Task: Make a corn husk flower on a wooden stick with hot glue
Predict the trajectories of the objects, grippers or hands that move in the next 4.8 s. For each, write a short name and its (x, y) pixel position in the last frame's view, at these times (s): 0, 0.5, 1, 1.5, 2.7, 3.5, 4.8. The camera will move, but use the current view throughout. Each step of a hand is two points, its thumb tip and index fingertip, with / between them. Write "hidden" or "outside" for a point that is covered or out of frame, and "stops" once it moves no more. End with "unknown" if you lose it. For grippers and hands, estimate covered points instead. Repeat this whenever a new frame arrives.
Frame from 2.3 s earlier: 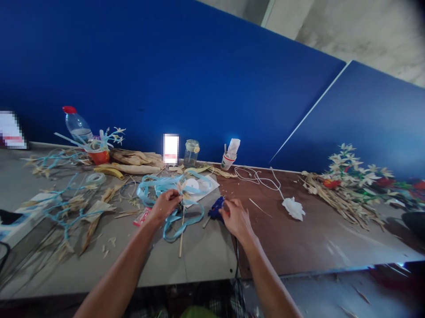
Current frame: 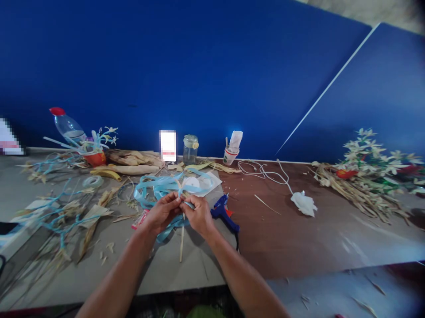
small corn husk flower on a stem: (181, 191) (178, 191) (177, 192) (187, 195) (191, 193) (195, 190) (190, 184)
left hand: (183, 199)/(181, 201) (184, 198)/(179, 202) (184, 200)/(178, 201) (191, 207)/(188, 208) (190, 206)/(190, 210) (192, 206)/(193, 209) (184, 197)/(183, 190)
right hand: (183, 203)/(182, 208) (184, 202)/(185, 208) (184, 203)/(184, 209) (188, 198)/(189, 200) (192, 193)/(195, 197) (198, 187)/(193, 195) (186, 203)/(186, 207)

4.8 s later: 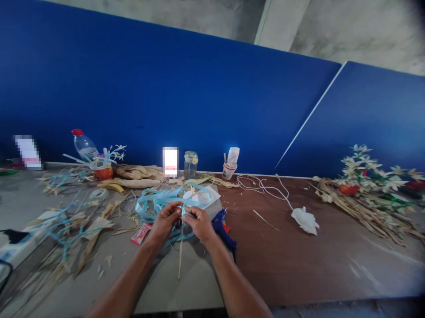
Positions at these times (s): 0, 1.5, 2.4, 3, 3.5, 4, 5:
small corn husk flower on a stem: (189, 198) (179, 202) (180, 202) (159, 196) (156, 196) (158, 197) (153, 193)
light blue ribbon: (166, 203) (166, 205) (165, 208) (166, 215) (162, 208) (163, 206) (161, 215)
left hand: (182, 210)/(182, 204) (181, 209)/(180, 214) (181, 210)/(179, 216) (164, 200)/(166, 206) (163, 200)/(165, 205) (164, 200)/(165, 208) (157, 203)/(156, 201)
right hand: (184, 217)/(185, 220) (179, 222)/(179, 227) unknown

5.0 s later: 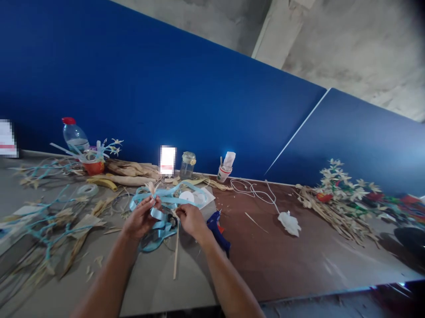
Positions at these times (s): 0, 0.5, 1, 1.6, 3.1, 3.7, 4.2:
small corn husk flower on a stem: (153, 190) (147, 188) (152, 189) (157, 189) (163, 192) (165, 192) (167, 190)
light blue ribbon: (160, 213) (156, 212) (160, 212) (167, 223) (166, 224) (164, 225) (167, 224)
black-handled scissors: (171, 218) (172, 219) (173, 220) (192, 218) (188, 209) (179, 216) (178, 221)
left hand: (157, 201)/(155, 199) (151, 199)/(152, 199) (156, 199)/(155, 199) (163, 199)/(161, 202) (167, 200)/(165, 203) (169, 202)/(168, 201) (170, 202)/(168, 201)
right hand: (178, 213)/(174, 215) (165, 222)/(168, 218) (174, 227)/(171, 221) (187, 222)/(186, 216) (186, 217)/(188, 211) (177, 224)/(181, 218) (179, 227)/(183, 225)

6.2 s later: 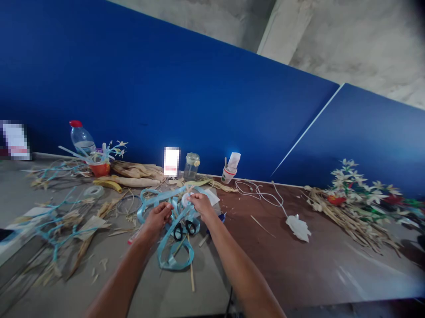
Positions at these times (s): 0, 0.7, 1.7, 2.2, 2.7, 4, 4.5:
small corn husk flower on a stem: hidden (186, 189) (176, 190) hidden hidden hidden hidden
light blue ribbon: (174, 223) (172, 222) (162, 224) (166, 216) (162, 225) (184, 228) (184, 228)
pale flat corn husk piece: (93, 225) (93, 225) (93, 225) (89, 225) (120, 183) (188, 211) (187, 210)
left hand: (173, 203)/(172, 211) (177, 210)/(174, 210) (158, 200)/(156, 202) (168, 207)/(168, 208) (169, 204)/(168, 208) (185, 212)/(182, 214) (182, 210)/(178, 213)

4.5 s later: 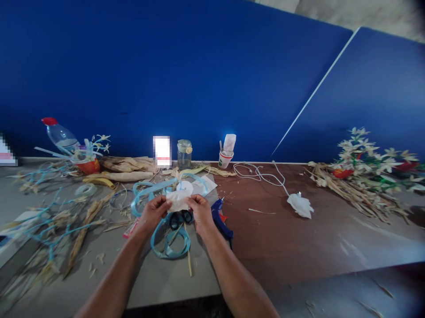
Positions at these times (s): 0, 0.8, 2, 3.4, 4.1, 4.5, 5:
black-handled scissors: (179, 216) (175, 216) (192, 198) (179, 197) (173, 214) (179, 206) (172, 221)
pale flat corn husk piece: (178, 201) (158, 193) (163, 196) (168, 208) (169, 208) (157, 192) (147, 187)
left hand: (172, 201)/(170, 204) (158, 193)/(159, 195) (162, 196)/(163, 198) (166, 204)/(167, 205) (169, 203)/(171, 204) (159, 194)/(158, 195) (151, 192)/(147, 192)
right hand: (186, 198)/(188, 202) (182, 214)/(182, 213) (208, 192)/(204, 190) (193, 196)/(191, 198) (171, 218)/(169, 209) (176, 210)/(173, 206) (167, 229)/(165, 225)

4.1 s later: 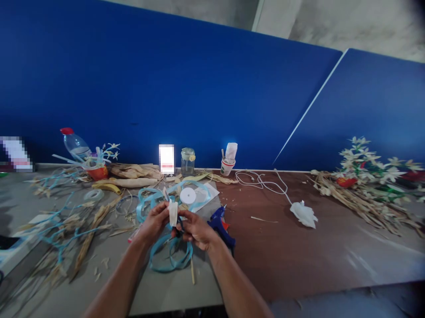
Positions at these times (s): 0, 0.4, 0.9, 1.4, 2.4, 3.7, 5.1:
black-handled scissors: (177, 219) (183, 212) (175, 227) (174, 222) (173, 220) (174, 219) (201, 203)
pale flat corn husk piece: (173, 213) (163, 197) (154, 193) (166, 196) (168, 197) (168, 197) (183, 209)
left hand: (173, 208)/(175, 209) (164, 200)/(163, 201) (156, 198)/(152, 197) (166, 199)/(164, 199) (166, 201)/(165, 200) (168, 202)/(166, 202) (183, 213)/(181, 214)
right hand: (175, 223)/(173, 215) (180, 215)/(177, 211) (171, 234)/(169, 230) (168, 233)/(168, 227) (170, 230)/(170, 226) (169, 230)/(170, 225) (189, 208)/(196, 197)

